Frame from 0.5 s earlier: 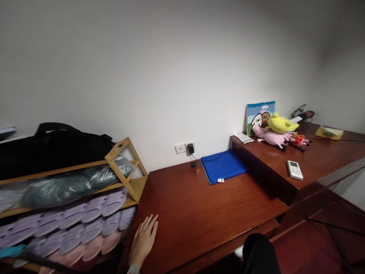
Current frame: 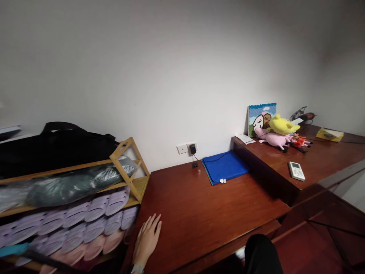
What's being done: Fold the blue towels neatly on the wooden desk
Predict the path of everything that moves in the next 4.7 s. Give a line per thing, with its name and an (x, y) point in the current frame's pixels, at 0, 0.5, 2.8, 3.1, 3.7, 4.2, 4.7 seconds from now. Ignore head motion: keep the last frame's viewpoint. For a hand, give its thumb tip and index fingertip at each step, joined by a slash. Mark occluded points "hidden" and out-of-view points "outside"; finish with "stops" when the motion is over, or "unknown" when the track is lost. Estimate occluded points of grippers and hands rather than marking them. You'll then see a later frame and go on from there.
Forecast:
blue towel with white tag: hidden (212, 210) (188, 216) (183, 216) (174, 200) (167, 185) (168, 184)
grey towel: hidden (224, 194) (190, 199) (184, 200) (176, 189) (167, 175) (170, 173)
blue towel: hidden (219, 175) (186, 190) (182, 191) (174, 182) (164, 171) (166, 169)
left hand: (159, 224)/(160, 215) (158, 226)/(160, 217) (155, 229)/(160, 218) (154, 231)/(159, 218) (154, 233)/(158, 222) stops

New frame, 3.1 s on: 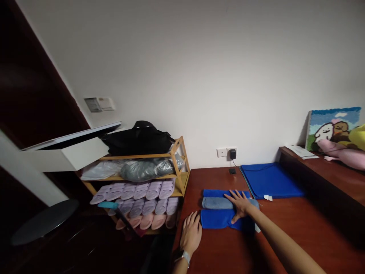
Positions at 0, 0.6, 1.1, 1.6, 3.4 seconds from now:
blue towel with white tag: (224, 219) (213, 200) (206, 182) (207, 182) (231, 227)
grey towel: (225, 203) (215, 189) (206, 173) (209, 172) (209, 172)
blue towel: (222, 193) (213, 181) (204, 168) (207, 166) (207, 166)
left hand: (197, 224)/(201, 213) (197, 226)/(200, 216) (197, 227)/(200, 218) (196, 227)/(200, 217) (231, 258)/(232, 242)
right hand: (234, 225)/(225, 194) (220, 198)/(215, 184) (212, 178)/(207, 170) (210, 185)/(207, 178) (233, 259)/(233, 240)

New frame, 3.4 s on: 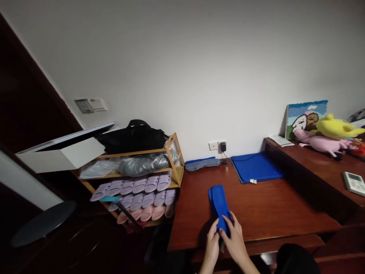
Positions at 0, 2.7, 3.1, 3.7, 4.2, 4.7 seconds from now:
blue towel with white tag: (220, 207) (239, 177) (232, 208) (231, 214) (232, 212) (232, 208)
left hand: (219, 228)/(221, 217) (165, 181)/(165, 178) (181, 224)/(179, 221) unknown
right hand: (222, 229)/(222, 216) (313, 165)/(313, 163) (298, 214)/(297, 212) (303, 225)/(300, 223) (280, 200)/(276, 197) (265, 189)/(263, 184)

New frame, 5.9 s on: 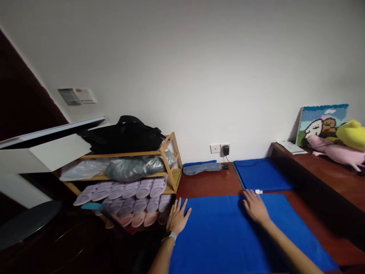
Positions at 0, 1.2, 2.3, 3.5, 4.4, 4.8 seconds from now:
right hand: (244, 201)/(244, 192) (278, 203)/(278, 194) (276, 200)/(277, 193) (278, 203)/(278, 195) (248, 205)/(246, 196) (279, 202)/(279, 194)

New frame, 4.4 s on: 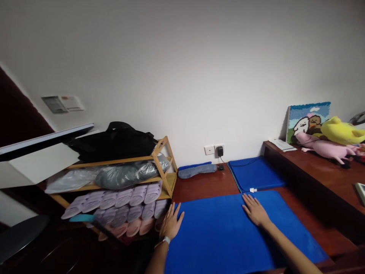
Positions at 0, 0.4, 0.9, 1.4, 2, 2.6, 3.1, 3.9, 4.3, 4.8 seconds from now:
right hand: (243, 206)/(242, 196) (274, 200)/(274, 192) (227, 208)/(226, 198) (274, 200)/(274, 193) (219, 218)/(219, 205) (288, 212)/(285, 202) (218, 242)/(218, 223) (278, 217)/(277, 206) (237, 204)/(236, 195) (276, 201)/(276, 194)

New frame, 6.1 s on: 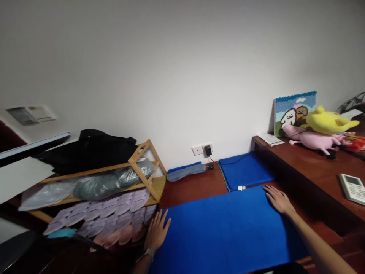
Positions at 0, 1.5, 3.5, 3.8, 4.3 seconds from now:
blue towel with white tag: (219, 231) (205, 240) (175, 253) (143, 248) (163, 273)
left hand: (168, 220)/(167, 210) (247, 252)/(244, 248) outside outside (74, 241)/(79, 238)
right hand: (267, 194)/(263, 188) (238, 180)/(236, 179) (157, 209)/(162, 207) (174, 192)/(179, 187) (202, 199)/(206, 189)

